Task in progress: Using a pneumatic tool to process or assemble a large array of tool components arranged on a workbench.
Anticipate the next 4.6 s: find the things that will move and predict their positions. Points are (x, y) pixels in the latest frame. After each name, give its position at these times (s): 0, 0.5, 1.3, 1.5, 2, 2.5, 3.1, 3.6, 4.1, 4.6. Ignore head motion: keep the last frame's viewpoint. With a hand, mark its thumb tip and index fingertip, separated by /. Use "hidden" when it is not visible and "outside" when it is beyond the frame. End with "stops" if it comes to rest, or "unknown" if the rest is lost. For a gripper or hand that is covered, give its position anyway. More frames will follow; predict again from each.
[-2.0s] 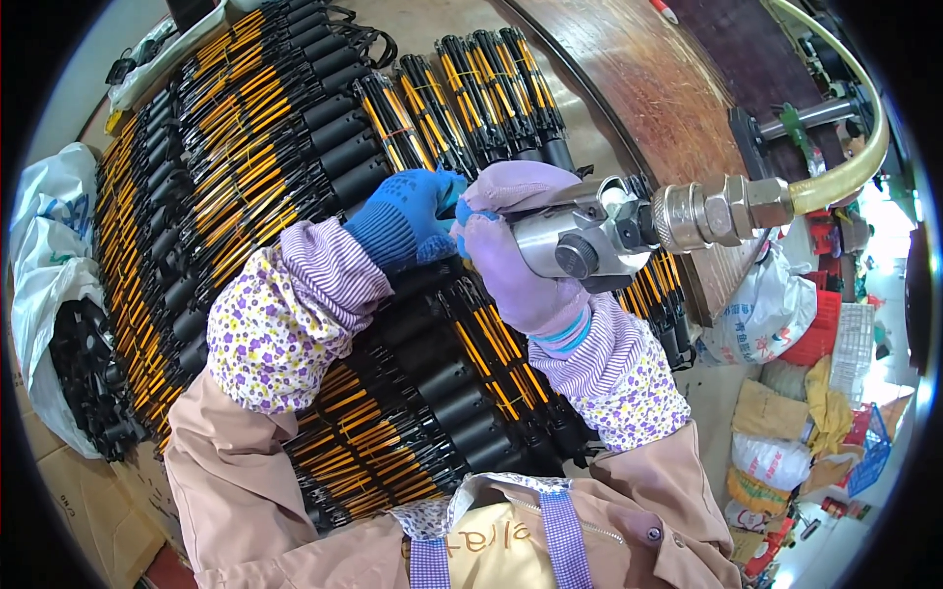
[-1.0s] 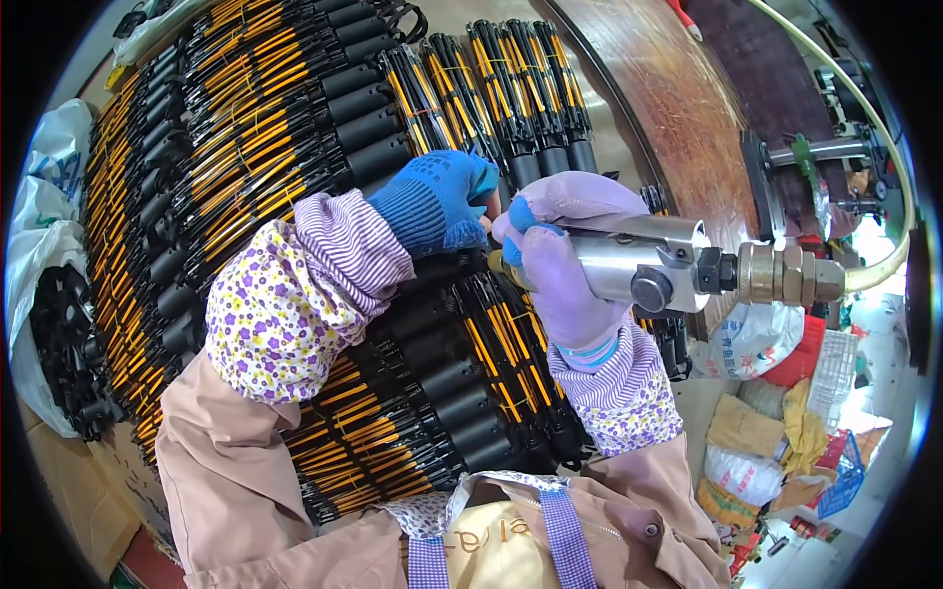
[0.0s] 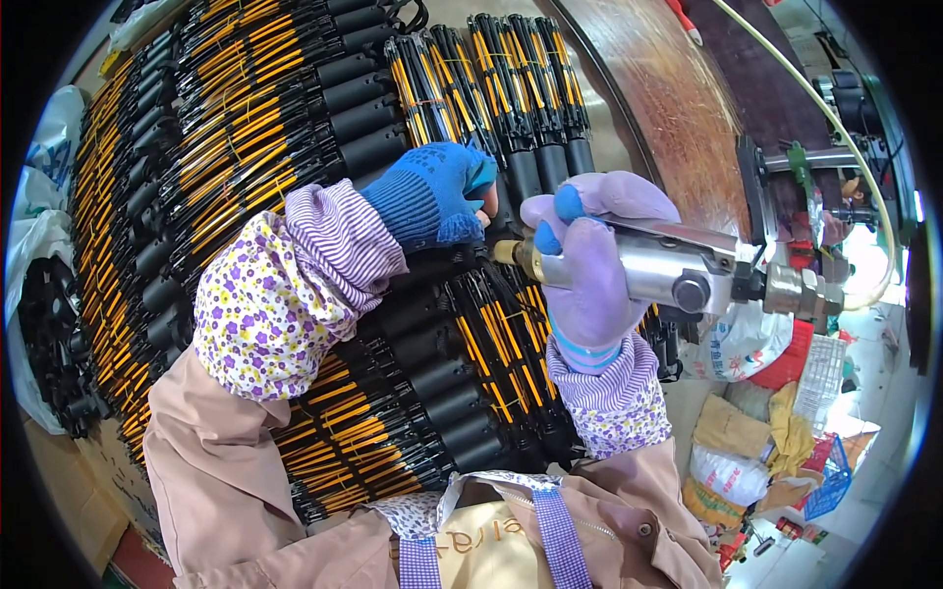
silver pneumatic tool with air hose: (656, 269) (624, 240) (586, 245) (662, 269) (781, 445) (755, 405) (621, 292) (589, 233) (666, 235) (626, 230)
left hand: (475, 223)/(480, 210) (480, 226)/(476, 211) (481, 217)/(463, 203) (497, 212)/(487, 204) (605, 192)/(606, 185) (643, 314)/(660, 302) (652, 388)/(697, 371) (618, 291)/(656, 271) (453, 204)/(472, 188) (462, 207)/(477, 197)
right hand: (572, 228)/(582, 200) (539, 203)/(550, 163) (494, 212)/(499, 184) (583, 222)/(591, 197) (775, 418)/(785, 407) (719, 398)/(738, 388) (611, 350)/(629, 325) (567, 299)/(582, 270) (595, 225)/(611, 180) (553, 199)/(550, 166)

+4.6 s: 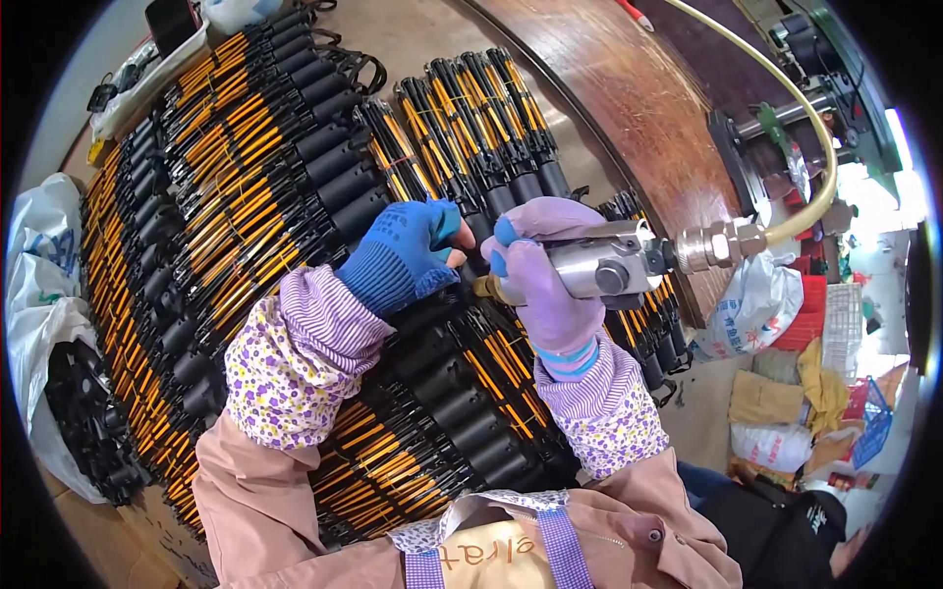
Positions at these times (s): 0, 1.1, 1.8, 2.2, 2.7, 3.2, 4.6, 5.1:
silver pneumatic tool with air hose: (589, 267) (559, 256) (529, 203) (506, 195) (535, 267) (553, 259) (605, 256) (707, 284)
left hand: (451, 263)/(463, 252) (472, 256)/(461, 242) (544, 272)/(607, 245) (527, 265)/(580, 234) (460, 262)/(448, 252) (467, 258)/(454, 248) (460, 244)/(466, 240) (405, 256)/(409, 246)
right hand: (520, 253)/(514, 223) (478, 247)/(490, 223) (499, 215)/(503, 176) (469, 213)/(476, 179) (455, 263)/(466, 234) (476, 249)/(486, 238) (526, 234)/(543, 205) (639, 256)/(663, 227)

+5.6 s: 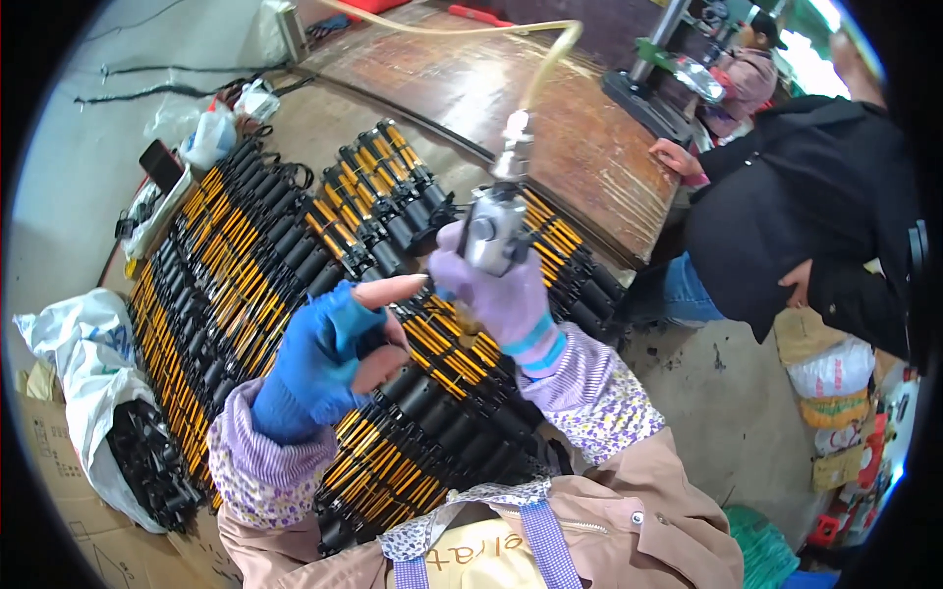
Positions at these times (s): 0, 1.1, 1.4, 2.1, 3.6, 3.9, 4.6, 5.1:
silver pneumatic tool with air hose: (492, 236) (558, 273) (634, 265) (699, 234) (672, 246) (672, 243) (688, 261) (685, 260)
left hand: (392, 349)/(410, 282) (519, 365)/(619, 287) (607, 351)/(685, 284) (564, 276)/(566, 265) (603, 267)/(606, 259) (602, 265)/(605, 257) (601, 287)/(611, 277) (607, 287)/(620, 272)
right hand: (450, 262)/(458, 243) (531, 317)/(528, 289) (607, 293)/(607, 259) (672, 221)/(681, 212) (641, 235)/(649, 222) (641, 232)/(649, 216) (653, 245)/(661, 229) (648, 247)/(657, 230)

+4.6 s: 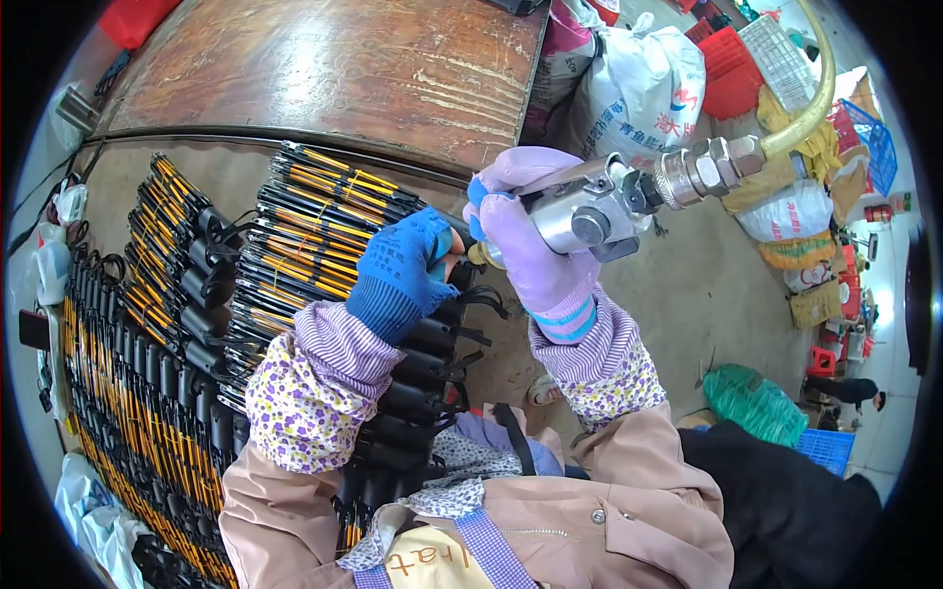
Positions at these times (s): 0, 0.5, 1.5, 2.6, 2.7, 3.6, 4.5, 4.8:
silver pneumatic tool with air hose: (572, 215) (566, 210) (526, 222) (148, 384) (129, 370) (127, 353) (233, 25) (318, 52)
black and orange folding umbrella frame: (162, 321) (162, 321) (162, 321) (162, 321) (162, 321) (184, 337) (275, 81) (356, 87)
left hand: (447, 266)/(455, 249) (455, 265)/(466, 237) (436, 268)/(438, 253) (286, 540)/(278, 533) (277, 541)/(270, 535) (260, 535)/(254, 528) (264, 514)/(257, 510) (270, 497)/(264, 489)
right hand: (490, 202)/(498, 166) (484, 206)/(494, 167) (449, 231)/(461, 204) (171, 402)/(164, 373) (156, 392)/(150, 365) (152, 366)/(152, 337) (231, 77)/(255, 65) (339, 73)/(353, 57)

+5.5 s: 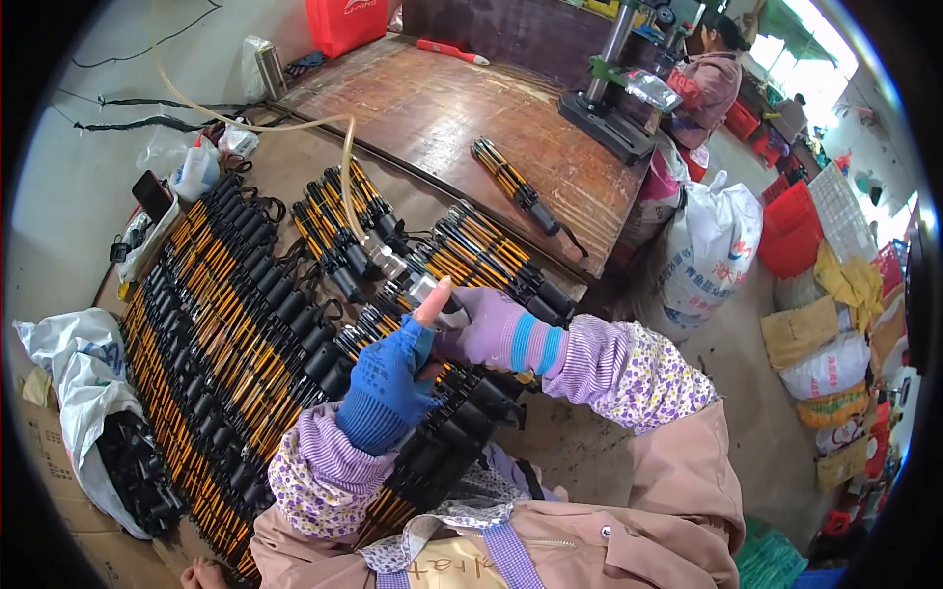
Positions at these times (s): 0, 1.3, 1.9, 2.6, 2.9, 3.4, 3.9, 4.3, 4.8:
silver pneumatic tool with air hose: (435, 297) (449, 291) (560, 236) (640, 291) (638, 290) (622, 286) (613, 295) (604, 295) (598, 294)
left hand: (429, 379)/(448, 296) (392, 397)/(398, 384) (425, 358)/(429, 354) (536, 329)/(540, 323) (540, 329)/(549, 321) (540, 329)/(565, 302) (532, 328)/(545, 311) (530, 324)/(534, 317) (529, 323)/(533, 316)
right hand: (440, 351)/(440, 330) (468, 309)/(471, 283) (524, 277)/(525, 250) (596, 296)/(598, 284) (595, 289)/(597, 276) (582, 284)/(585, 268) (573, 290)/(575, 276) (564, 291)/(568, 275) (560, 291)/(566, 272)

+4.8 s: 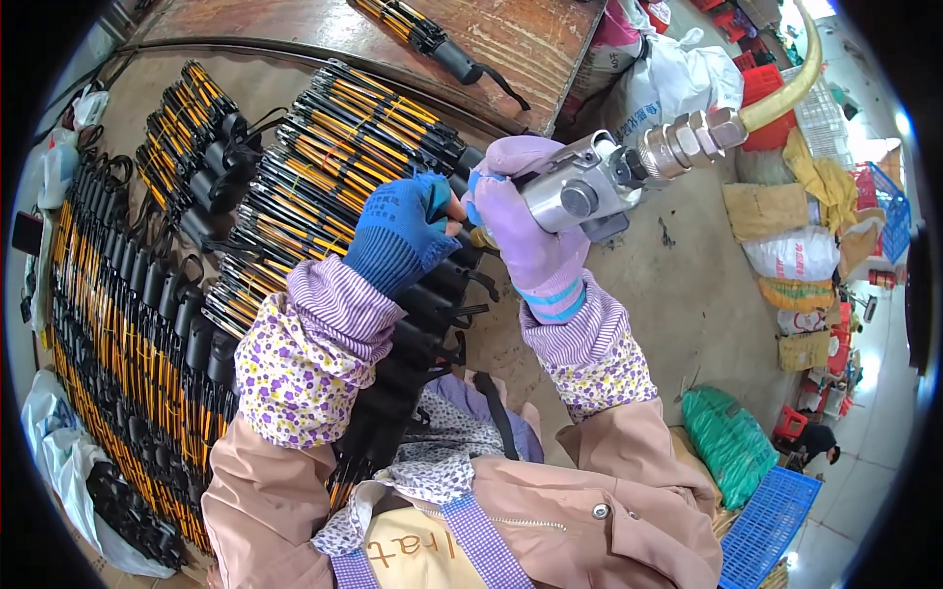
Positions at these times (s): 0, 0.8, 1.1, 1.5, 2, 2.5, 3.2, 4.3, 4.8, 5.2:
silver pneumatic tool with air hose: (567, 191) (601, 234) (601, 228) (594, 222) (575, 232) (550, 226) (580, 288) (526, 332) (517, 350) (502, 335)
left hand: (448, 232)/(453, 220) (451, 276)/(462, 253) (454, 280)/(477, 245) (449, 284)/(469, 253) (440, 282)/(446, 266) (440, 278)/(443, 260) (426, 317)/(434, 299) (412, 315)/(410, 297) stops
right hand: (490, 188)/(500, 151) (511, 227)/(517, 188) (511, 222)/(525, 181) (507, 220)/(519, 179) (489, 233)/(498, 197) (472, 231)/(477, 195) (487, 290)/(495, 240) (439, 325)/(437, 294) (435, 334)/(436, 300) (426, 318)/(421, 291)

